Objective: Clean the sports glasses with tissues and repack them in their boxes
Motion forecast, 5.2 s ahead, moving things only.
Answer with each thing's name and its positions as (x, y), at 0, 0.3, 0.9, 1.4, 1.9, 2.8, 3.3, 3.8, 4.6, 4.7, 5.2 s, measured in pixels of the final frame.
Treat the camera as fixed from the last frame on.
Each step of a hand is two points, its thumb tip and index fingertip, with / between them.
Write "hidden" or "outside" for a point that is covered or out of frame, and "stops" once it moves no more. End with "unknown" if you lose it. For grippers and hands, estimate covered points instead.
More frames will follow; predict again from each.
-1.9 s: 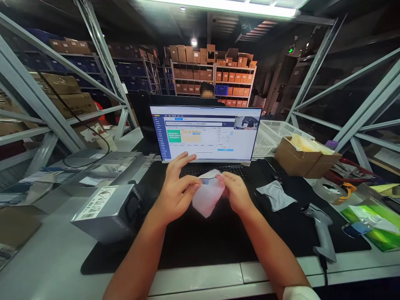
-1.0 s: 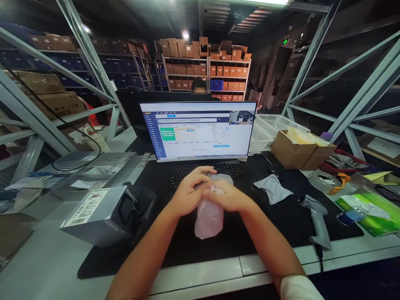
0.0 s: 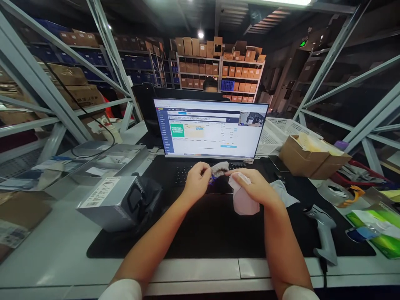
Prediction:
white translucent lens sleeve: (244, 196) (222, 201) (214, 204) (225, 201) (243, 215) (254, 188) (240, 188) (226, 189) (212, 183) (215, 179) (219, 184)
gray pouch with blue drawstring: (219, 170) (200, 174) (204, 186) (211, 188) (221, 208) (232, 218) (218, 185) (210, 180) (196, 193) (196, 194) (203, 189)
left hand: (209, 169)/(210, 174) (196, 170)/(194, 175) (203, 174)/(200, 180) (208, 180)/(203, 185) (221, 195)/(222, 206) (226, 215)/(240, 194) (219, 194)/(227, 169) (203, 187)/(221, 180) (194, 169)/(203, 159) (196, 172)/(205, 159) (192, 171)/(199, 161)
right hand: (233, 173)/(229, 179) (223, 191)/(216, 196) (218, 188)/(212, 196) (229, 182)/(223, 191) (227, 195)/(231, 206) (307, 170)/(279, 177) (259, 181)/(245, 178) (234, 182)/(222, 184) (222, 174)/(212, 184) (228, 167)/(219, 178) (224, 178)/(220, 188)

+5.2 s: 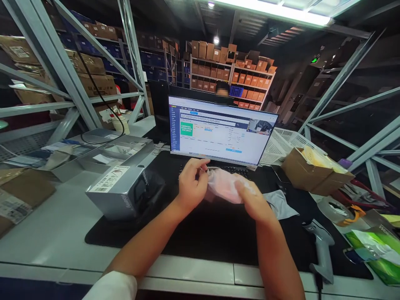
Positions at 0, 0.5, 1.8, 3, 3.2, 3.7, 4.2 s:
gray pouch with blue drawstring: (211, 188) (209, 205) (218, 192) (217, 193) (217, 190) (234, 213) (228, 193)
left hand: (201, 170)/(209, 161) (210, 187)/(219, 169) (222, 188)/(223, 175) (221, 182)/(209, 185) (219, 176)/(202, 179) (223, 201)/(224, 196) (211, 176)/(193, 183)
right hand: (233, 180)/(227, 189) (238, 173)/(235, 188) (228, 182)/(231, 197) (221, 190)/(223, 195) (227, 192)/(222, 185) (256, 185)/(250, 176) (276, 174)/(278, 166)

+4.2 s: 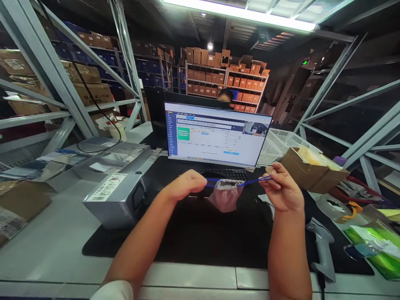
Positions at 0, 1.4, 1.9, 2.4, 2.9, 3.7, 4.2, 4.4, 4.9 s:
gray pouch with blue drawstring: (226, 196) (195, 227) (270, 165) (267, 156) (239, 212) (225, 238) (221, 239) (218, 239) (231, 241)
black Wakening glasses case: (209, 179) (209, 179) (219, 179) (216, 235) (210, 241) (221, 250) (219, 250) (217, 250) (227, 253)
left hand: (208, 179)/(191, 187) (201, 199)/(202, 213) (212, 187)/(210, 183) (213, 253)/(209, 248) (204, 252)/(206, 220) (206, 256)/(208, 221) (209, 250)/(211, 228) (209, 247)/(211, 230) (232, 245)/(240, 240)
right hand: (271, 174)/(273, 167) (199, 216)/(197, 218) (295, 163)/(295, 158) (280, 169)/(293, 161) (257, 208)/(263, 203) (241, 241)/(254, 256) (237, 237)/(237, 237) (230, 237)/(230, 247) (244, 253)/(234, 226)

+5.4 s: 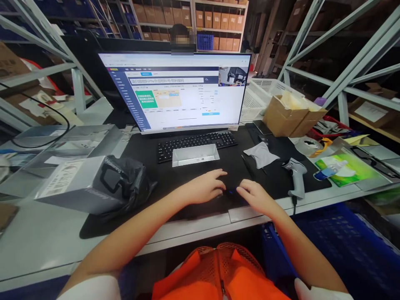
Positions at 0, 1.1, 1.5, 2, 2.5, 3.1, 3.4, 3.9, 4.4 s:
gray pouch with blue drawstring: (231, 193) (202, 196) hidden hidden hidden hidden hidden hidden hidden
black Wakening glasses case: (224, 198) (200, 200) (192, 196) (204, 188) (203, 188) (203, 206) (194, 204) (196, 195) (191, 193)
left hand: (219, 192)/(224, 192) (188, 195)/(198, 186) (182, 196)/(189, 181) (181, 179)/(179, 191) (186, 193)/(183, 202) (206, 189)/(203, 200) (191, 195)/(190, 198) (182, 197)/(180, 198) (190, 207)/(194, 193)
right hand: (236, 187)/(243, 197) (208, 215)/(204, 180) (203, 212)/(197, 181) (215, 201)/(211, 172) (212, 200)/(211, 172) (193, 208)/(192, 184) (189, 196)/(190, 196) (205, 183)/(208, 193) (192, 179)/(189, 186)

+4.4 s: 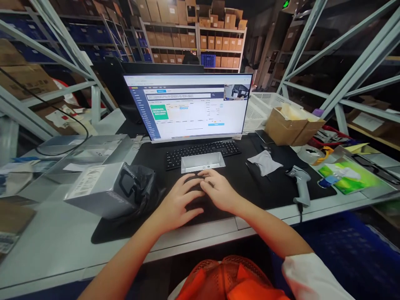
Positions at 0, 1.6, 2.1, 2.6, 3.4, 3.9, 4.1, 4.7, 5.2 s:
black Wakening glasses case: (201, 197) (196, 155) (197, 157) (199, 164) (201, 172) stops
silver inner box tray: (202, 163) (202, 163) (201, 168) (202, 172) (205, 179) stops
left hand: (200, 210)/(205, 196) (185, 157)/(184, 151) (183, 160)/(183, 153) (186, 165)/(184, 154) (175, 167)/(177, 163) (177, 168)/(173, 162) (177, 167)/(172, 162) (190, 166)/(186, 159) (194, 162)/(190, 155)
right hand: (203, 182)/(201, 189) (217, 152)/(218, 149) (220, 152)/(216, 150) (225, 151)/(223, 149) (261, 149)/(261, 145) (261, 149)/(263, 145) (261, 149)/(262, 145) (221, 150)/(219, 149) (196, 159)/(192, 155)

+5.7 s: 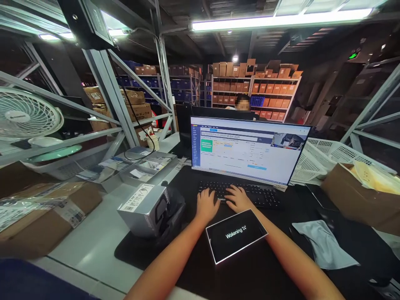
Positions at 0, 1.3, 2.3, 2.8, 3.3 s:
black Wakening glasses case: (236, 234) (236, 234) (236, 234) (236, 234) (235, 247)
silver inner box tray: (239, 244) (239, 244) (239, 244) (239, 244) (237, 258)
left hand: (218, 199)/(215, 191) (219, 196)/(214, 185) (221, 196)/(215, 187) (220, 194)/(219, 189) (179, 212)/(173, 202)
right hand: (227, 202)/(224, 197) (236, 191)/(235, 189) (319, 213)/(319, 207) (326, 209)/(327, 202) (249, 259)/(240, 211)

